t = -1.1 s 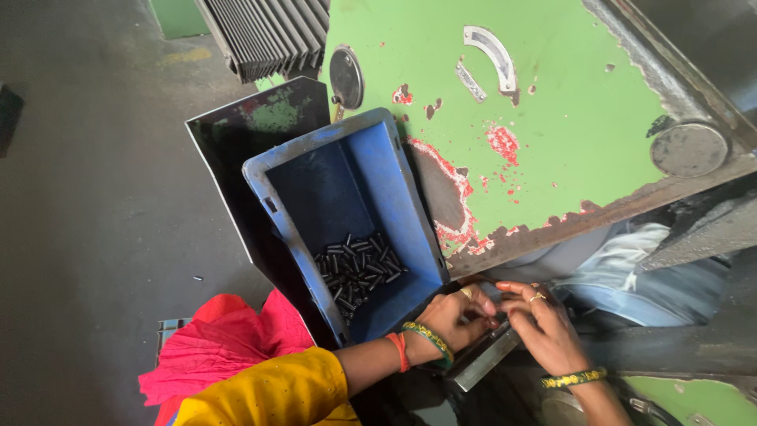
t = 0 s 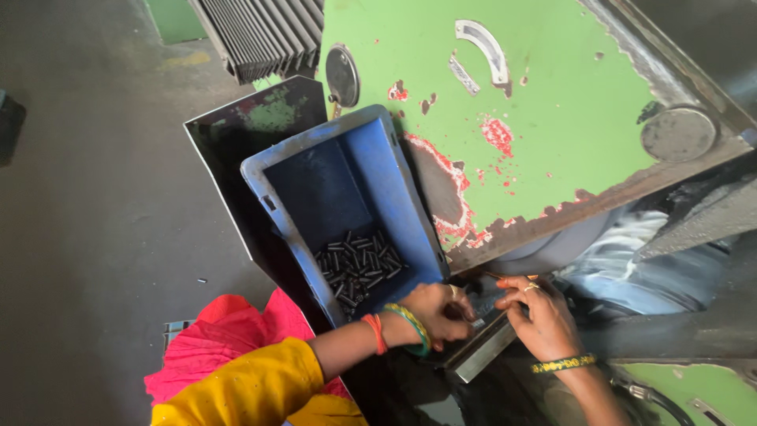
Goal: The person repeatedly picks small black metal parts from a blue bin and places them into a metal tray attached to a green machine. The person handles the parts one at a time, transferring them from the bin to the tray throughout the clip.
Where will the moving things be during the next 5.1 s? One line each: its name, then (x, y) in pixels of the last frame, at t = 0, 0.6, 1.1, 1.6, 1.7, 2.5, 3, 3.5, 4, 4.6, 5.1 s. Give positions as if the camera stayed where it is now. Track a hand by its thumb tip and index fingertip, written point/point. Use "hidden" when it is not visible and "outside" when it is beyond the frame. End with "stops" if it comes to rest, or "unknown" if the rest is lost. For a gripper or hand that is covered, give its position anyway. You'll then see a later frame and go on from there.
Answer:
small black metal pin: hidden hidden (396, 252) (494, 321) (494, 313) hidden hidden hidden hidden hidden hidden
small black metal pin: hidden hidden hidden hidden hidden hidden (416, 259) (500, 323) hidden hidden hidden
small black metal pin: hidden hidden hidden hidden hidden hidden hidden hidden (396, 253) (436, 288) (488, 332)
left hand: (465, 332)/(464, 319) (441, 281)/(447, 278) (397, 279)/(399, 275) (486, 329)/(491, 309) (494, 329)/(492, 304) (380, 245)/(381, 237) (410, 266)/(414, 257) (483, 330)/(491, 320) (398, 274)/(395, 269) (410, 269)/(410, 266) (479, 338)/(484, 328)
right hand: (512, 304)/(503, 288) (503, 314)/(497, 279) (508, 308)/(502, 284) (510, 301)/(505, 282) (508, 305)/(504, 278) (506, 311)/(499, 282) (511, 308)/(505, 295) (510, 305)/(506, 280) (498, 318)/(495, 283) (510, 314)/(504, 305) (511, 307)/(505, 298)

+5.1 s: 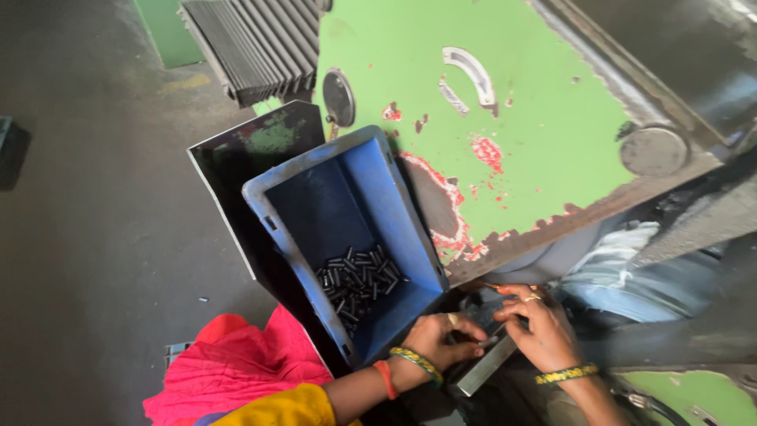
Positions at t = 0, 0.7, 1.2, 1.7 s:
left hand: (478, 350)/(482, 339) (404, 286)/(403, 284) (398, 287)/(399, 277) (420, 314)/(417, 296)
right hand: (507, 318)/(502, 310) (496, 330)/(491, 296) (501, 323)/(494, 298) (505, 317)/(500, 300)

